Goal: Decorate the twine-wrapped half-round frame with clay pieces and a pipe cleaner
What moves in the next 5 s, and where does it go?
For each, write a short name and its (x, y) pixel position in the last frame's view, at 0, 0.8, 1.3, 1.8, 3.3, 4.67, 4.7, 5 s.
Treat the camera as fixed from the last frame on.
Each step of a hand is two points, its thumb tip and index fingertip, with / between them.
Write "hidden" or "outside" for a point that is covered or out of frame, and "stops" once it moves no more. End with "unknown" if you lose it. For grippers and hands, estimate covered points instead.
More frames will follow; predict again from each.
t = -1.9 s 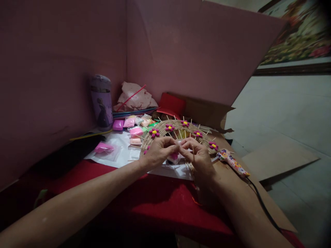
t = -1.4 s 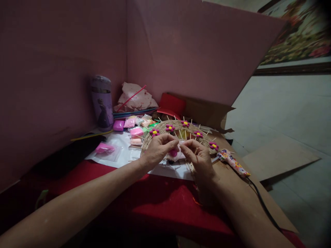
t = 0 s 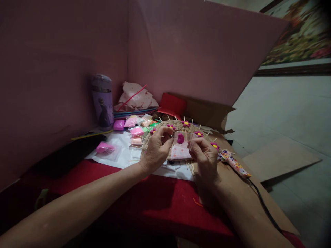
small clear bag of magenta clay: (180, 139) (185, 141) (184, 142) (181, 139) (182, 141) (184, 146) stops
thin wooden stick: hidden (191, 166) (192, 165) (191, 163) (196, 161) (198, 169) stops
left hand: (176, 138)/(175, 135) (179, 149)/(181, 148) (182, 149)/(187, 144) (179, 143)/(179, 140) (183, 143)/(181, 148) (188, 150)/(183, 147) stops
right hand: (190, 142)/(190, 147) (183, 152)/(182, 150) (184, 151)/(182, 149) (182, 150)/(181, 143) (186, 148)/(187, 140) (187, 152)/(186, 144) stops

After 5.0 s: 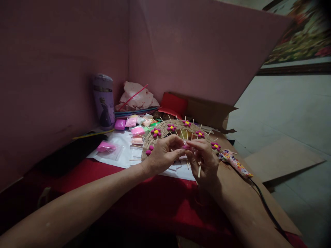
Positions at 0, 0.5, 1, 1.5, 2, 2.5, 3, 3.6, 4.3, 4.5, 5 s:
thin wooden stick: (199, 171) (199, 169) (197, 169) (192, 168) (189, 166) (191, 164) (195, 163) (193, 161) (193, 166) (198, 166) (195, 166)
left hand: (189, 151)/(186, 148) (188, 152)/(186, 150) (188, 153)/(185, 149) (186, 152)/(183, 151) (181, 153)/(181, 152) (185, 153)/(182, 152) (188, 151)/(183, 149) (183, 147)/(181, 146) (187, 151)/(184, 150) (187, 151)/(184, 152) (186, 155)/(184, 156)
right hand: (189, 152)/(187, 144) (187, 152)/(185, 145) (185, 154)/(182, 146) (182, 153)/(179, 147) (180, 153)/(177, 149) (182, 151)/(178, 148) (183, 149)/(181, 144) (183, 148)/(183, 141) (184, 151)/(182, 143) (188, 150)/(182, 145) (187, 150)/(181, 146)

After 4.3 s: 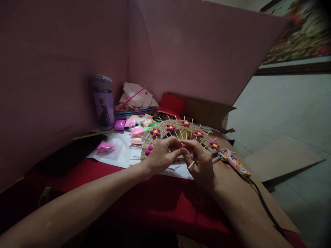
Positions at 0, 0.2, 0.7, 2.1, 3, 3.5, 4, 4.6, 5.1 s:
small clear bag of magenta clay: (182, 145) (182, 145) (182, 143) (174, 140) (174, 143) hidden hidden hidden hidden
thin wooden stick: (191, 165) (196, 165) (193, 165) hidden hidden (199, 137) (202, 135) (189, 168) hidden
left hand: (186, 150)/(183, 150) (185, 150)/(182, 151) (185, 154)/(182, 155) (173, 140)/(169, 142) (177, 143)/(180, 142) (181, 152)/(180, 155) (177, 156)/(177, 157) (181, 184)/(182, 185) (183, 187)/(181, 188)
right hand: (182, 150)/(180, 143) (186, 149)/(180, 144) (185, 149)/(179, 145) (195, 142)/(190, 136) (191, 140)/(185, 142) (198, 132)/(195, 138) (199, 133)/(201, 135) (193, 164)/(190, 158) (193, 178)/(186, 177)

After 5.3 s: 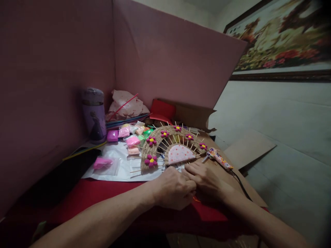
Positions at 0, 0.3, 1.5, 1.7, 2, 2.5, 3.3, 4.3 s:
left hand: (192, 190)/(187, 192) (176, 150)/(173, 158) (149, 125)/(150, 135) (149, 125)/(149, 135) (149, 126)/(150, 135) (148, 126)/(150, 136) (149, 127)/(150, 137) (151, 128)/(151, 138)
right hand: (190, 177)/(188, 179) (179, 169)/(174, 168) (162, 164)/(156, 161) (161, 166)/(154, 162) (163, 167)/(154, 162) (158, 165)/(158, 167) (158, 166)/(155, 166) (161, 169)/(156, 166)

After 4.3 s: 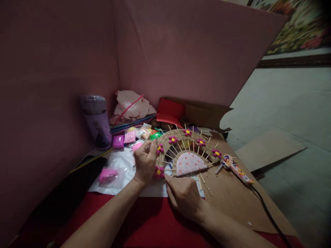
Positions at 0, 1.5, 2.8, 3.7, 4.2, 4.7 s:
twine-wrapped half-round frame with clay flowers: (186, 148) (186, 148) (170, 146) (165, 148) stops
thin wooden stick: hidden (178, 180) (193, 188) stops
left hand: (158, 140)/(158, 152) (163, 151)/(161, 153) (133, 137)/(132, 139) (129, 135)/(128, 139) (162, 146)/(162, 150) (187, 168)/(181, 150)
right hand: (169, 184)/(164, 179) (176, 171)/(174, 176) (207, 142)/(207, 141) (203, 143)/(199, 144) (202, 156)/(194, 151) (177, 176)/(176, 171)

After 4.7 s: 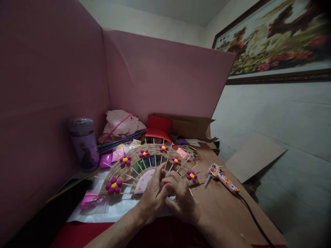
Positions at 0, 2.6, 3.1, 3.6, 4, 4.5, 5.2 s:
left hand: (172, 183)/(167, 165) (175, 197)/(171, 203) (164, 178)/(169, 188) (163, 180)/(163, 186) (166, 180)/(162, 190) (167, 177)/(165, 183) (82, 207)/(93, 190)

